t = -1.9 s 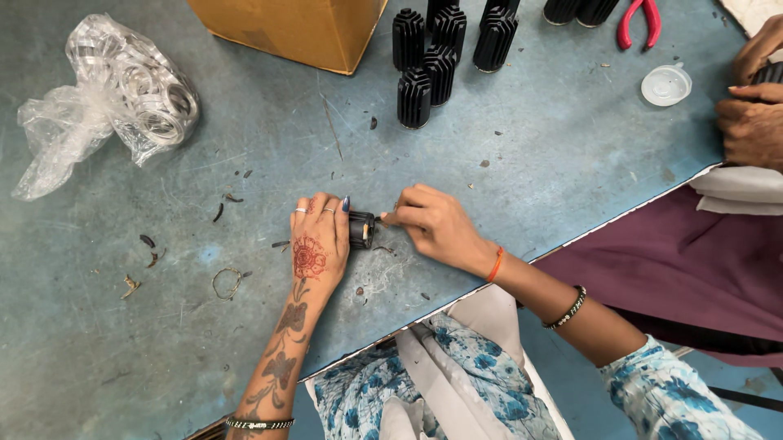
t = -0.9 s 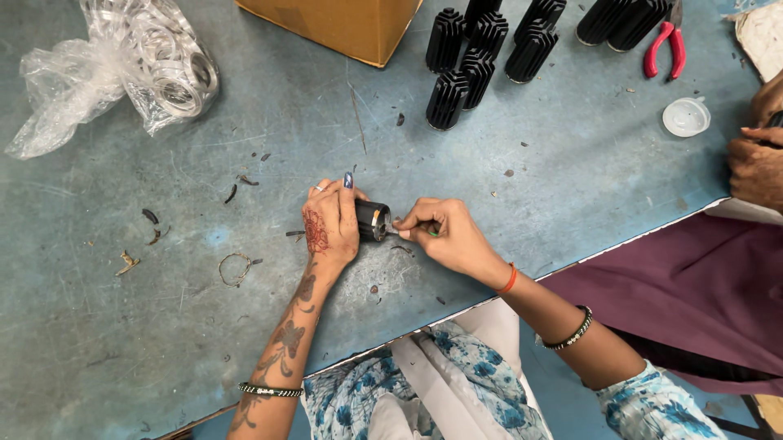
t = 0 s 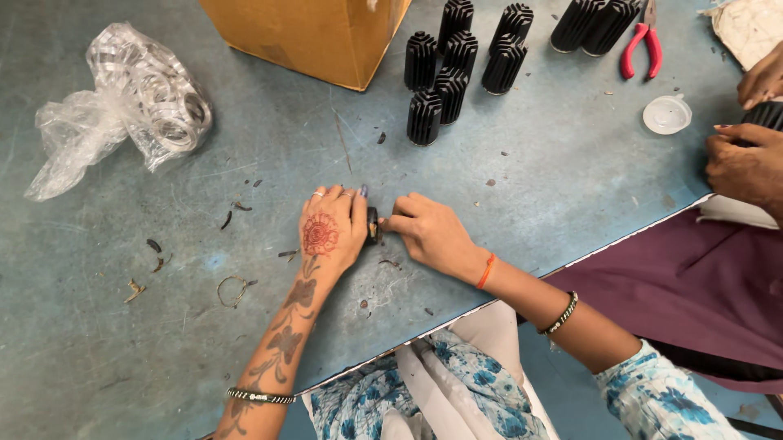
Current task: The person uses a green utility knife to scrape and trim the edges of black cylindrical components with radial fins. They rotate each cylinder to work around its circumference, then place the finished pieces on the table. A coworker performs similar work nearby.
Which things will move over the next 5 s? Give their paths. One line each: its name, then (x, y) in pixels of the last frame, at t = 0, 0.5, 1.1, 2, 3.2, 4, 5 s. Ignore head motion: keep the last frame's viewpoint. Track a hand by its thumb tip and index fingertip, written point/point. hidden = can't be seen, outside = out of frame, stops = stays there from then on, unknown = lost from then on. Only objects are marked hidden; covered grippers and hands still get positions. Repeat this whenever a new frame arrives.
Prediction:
black finned cylinder: (368, 225) (359, 230) (359, 227) (371, 228) (361, 241) (351, 231) (361, 230)
green utility knife: (384, 224) (410, 228) (387, 238) (389, 223) (384, 235) (410, 232) (381, 220)
left hand: (360, 195)/(355, 199) (335, 195)/(351, 213) (335, 193)/(352, 212) (356, 195)/(355, 202) (343, 212)/(354, 224) (329, 209)/(342, 213) (353, 191)/(351, 208)
right hand: (402, 231)/(383, 227) (400, 228)/(386, 227) (389, 241)/(385, 241) (409, 226)/(393, 224) (401, 234)/(384, 233) (388, 236)/(384, 231) (397, 225)/(382, 222)

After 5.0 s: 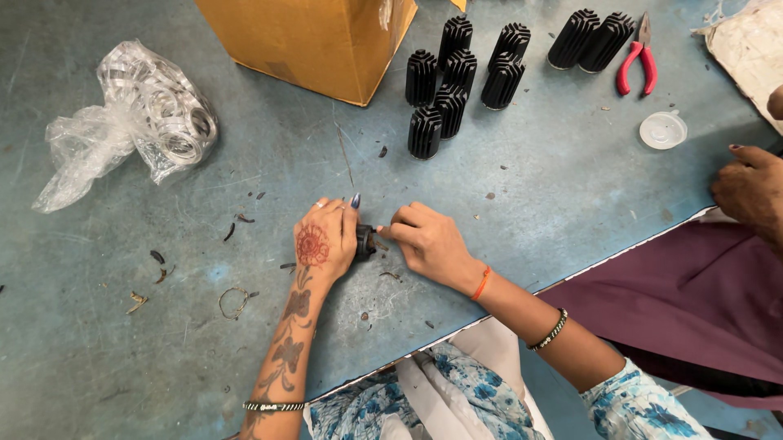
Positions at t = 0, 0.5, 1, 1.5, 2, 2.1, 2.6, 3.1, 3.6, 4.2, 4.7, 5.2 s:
black finned cylinder: (362, 242) (365, 240) (363, 244) (360, 252) (350, 267) (350, 263) (346, 249) (333, 212) (357, 226) (367, 240) (374, 238) (363, 247)
green utility knife: (382, 232) (383, 233) (405, 239) (395, 244) (400, 262) (399, 256) (411, 232) (423, 207) (417, 216) (376, 201) (388, 212) (386, 220)
left hand: (354, 204)/(353, 220) (354, 196)/(355, 220) (349, 211)/(352, 222) (354, 232)/(348, 230) (345, 265)/(342, 243) (344, 262)/(340, 245) (333, 229)/(338, 225) (311, 197)/(328, 192) (327, 200)/(348, 211) (345, 190)/(377, 214) (352, 176)/(399, 216) (338, 203)/(371, 211)
right hand: (398, 237)/(383, 234) (401, 235)/(387, 237) (399, 245)/(387, 242) (392, 251)/(382, 250) (395, 266)/(380, 266) (398, 256)/(385, 256) (387, 244)/(369, 240) (412, 214)/(398, 211) (397, 217)/(392, 214) (387, 231)/(377, 174) (401, 213)/(401, 206) (389, 233)/(385, 204)

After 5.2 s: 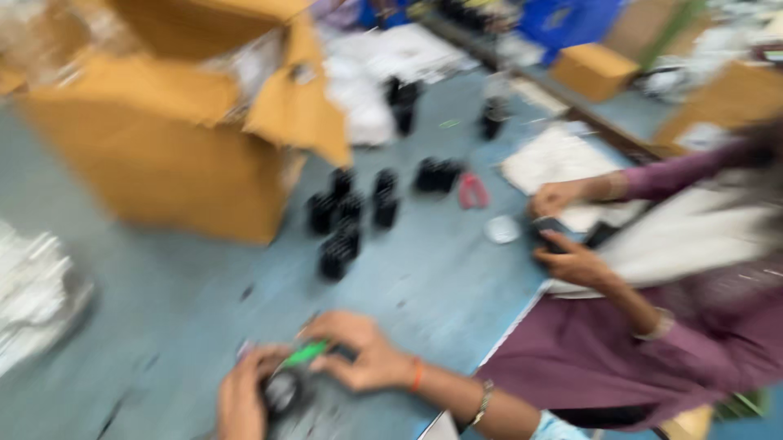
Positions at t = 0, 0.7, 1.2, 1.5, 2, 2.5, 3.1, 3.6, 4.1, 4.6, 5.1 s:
black finned cylinder: (281, 391) (301, 383) (275, 380) (258, 381) (287, 392) (289, 390) (283, 403) (289, 417) stops
green utility knife: (308, 353) (309, 348) (309, 348) (314, 345) (316, 347) (320, 347) (356, 371) (340, 380) (344, 384) (344, 388) (346, 392)
left hand: (247, 348)/(285, 346) (273, 352)/(285, 353) (241, 348)/(261, 353) (227, 348)/(238, 355) (286, 353)/(272, 337) (300, 352)/(294, 349) (273, 383)/(267, 375) (278, 413)/(268, 401) (285, 417)/(272, 405) stops
right hand: (315, 366)/(306, 337) (321, 390)/(320, 379) (318, 359)/(319, 341) (321, 336)/(324, 315) (321, 332)/(323, 326) (326, 332)/(323, 328) (343, 359)/(332, 329) (318, 392)/(310, 385) (318, 397)/(314, 394) (317, 399)/(314, 398) (320, 407)/(319, 406)

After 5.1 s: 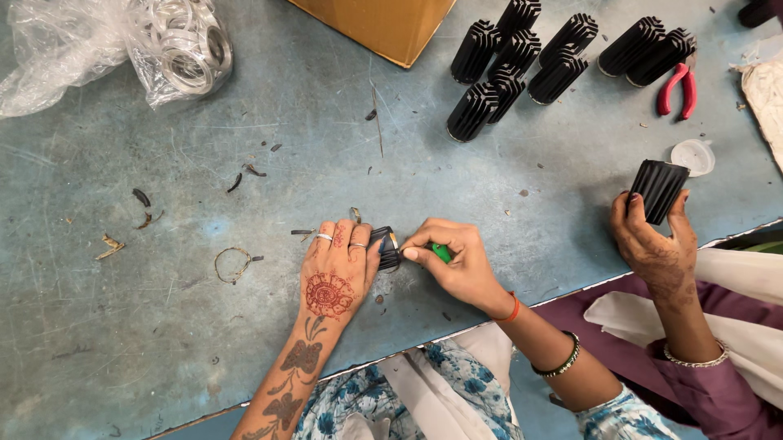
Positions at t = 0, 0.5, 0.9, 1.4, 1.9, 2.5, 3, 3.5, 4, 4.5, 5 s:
black finned cylinder: (382, 249) (384, 247) (385, 246) (385, 247) (384, 247) (383, 244) (382, 242) (381, 243) (380, 242) (375, 235) (385, 229)
green utility knife: (436, 251) (438, 251) (440, 251) (439, 250) (437, 249) (439, 250) (437, 244) (436, 244) (435, 249) (442, 240) (441, 236)
left hand: (378, 245)/(367, 229) (378, 242)/(367, 229) (379, 241)/(366, 230) (381, 241)/(367, 230) (378, 239)/(365, 229) (372, 234)/(368, 224) (371, 225)/(364, 222) (370, 227)/(363, 223) (367, 224)/(359, 223) (366, 204)/(353, 210) (372, 190)/(366, 197)
right hand: (407, 252)/(406, 250) (411, 246)/(409, 243) (414, 245)/(411, 241) (412, 246)/(411, 244) (409, 252)/(409, 250) (412, 247)/(410, 242) (410, 240)/(408, 237) (408, 243)/(407, 240) (407, 246)/(406, 244) (417, 232)/(415, 228) (414, 229)/(412, 224)

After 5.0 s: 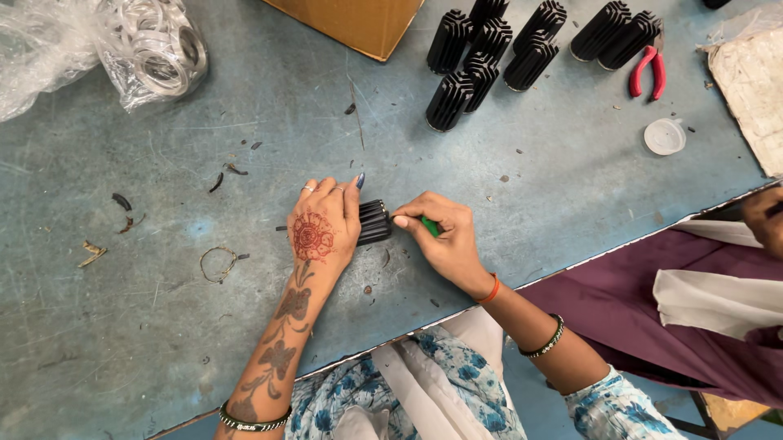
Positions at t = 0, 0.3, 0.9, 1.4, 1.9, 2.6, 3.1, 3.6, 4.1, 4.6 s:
black finned cylinder: (371, 222) (374, 222) (370, 217) (375, 218) (377, 224) (358, 221) (357, 224) (354, 229) (357, 235) (353, 227)
green utility knife: (426, 225) (428, 226) (435, 236) (437, 217) (427, 222) (399, 238) (401, 241) (402, 231) (398, 226) (387, 217)
left hand: (355, 184)/(351, 192) (359, 180)/(353, 193) (364, 172)/(346, 185) (371, 200)/(359, 200) (368, 203)/(361, 204) (331, 184)/(348, 202) (330, 182)/(348, 206) (331, 185)/(351, 209) (336, 187)/(356, 211) (323, 189)/(346, 194)
right hand: (399, 220)/(397, 215) (402, 222)/(401, 219) (409, 223)/(405, 220) (413, 210)/(410, 209) (404, 216)/(398, 217) (381, 204)/(375, 198) (377, 213)/(369, 202) (375, 230)/(365, 218) (370, 239)/(358, 229) (361, 227)/(345, 211)

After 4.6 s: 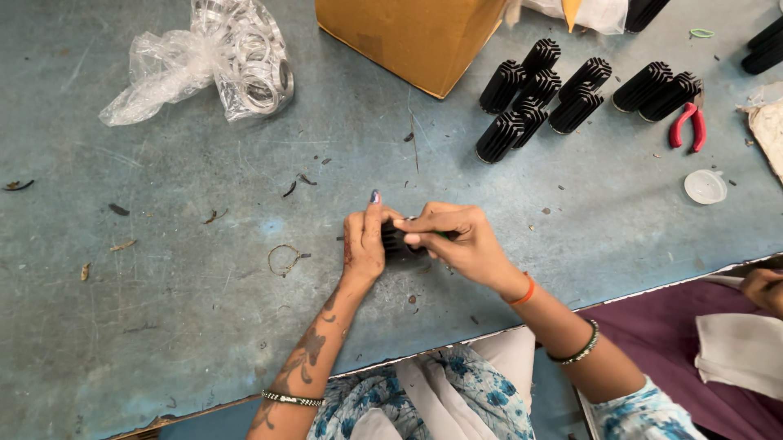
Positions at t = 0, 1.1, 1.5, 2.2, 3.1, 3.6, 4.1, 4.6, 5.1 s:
green utility knife: (437, 233) (414, 230) (414, 244) (435, 221) (435, 209) (427, 232) stops
left hand: (377, 204)/(394, 212) (374, 195)/(397, 222) (371, 196)/(393, 222) (355, 187)/(399, 221) (382, 203)/(403, 213) (377, 203)/(392, 221) (376, 200)/(395, 221) (369, 198)/(394, 219) (363, 198)/(392, 218)
right hand: (411, 240)/(399, 224) (418, 237)/(406, 220) (415, 250)/(401, 242) (415, 227)/(407, 209) (426, 215)/(420, 197) (405, 232)/(398, 216) (406, 227)/(396, 214) stops

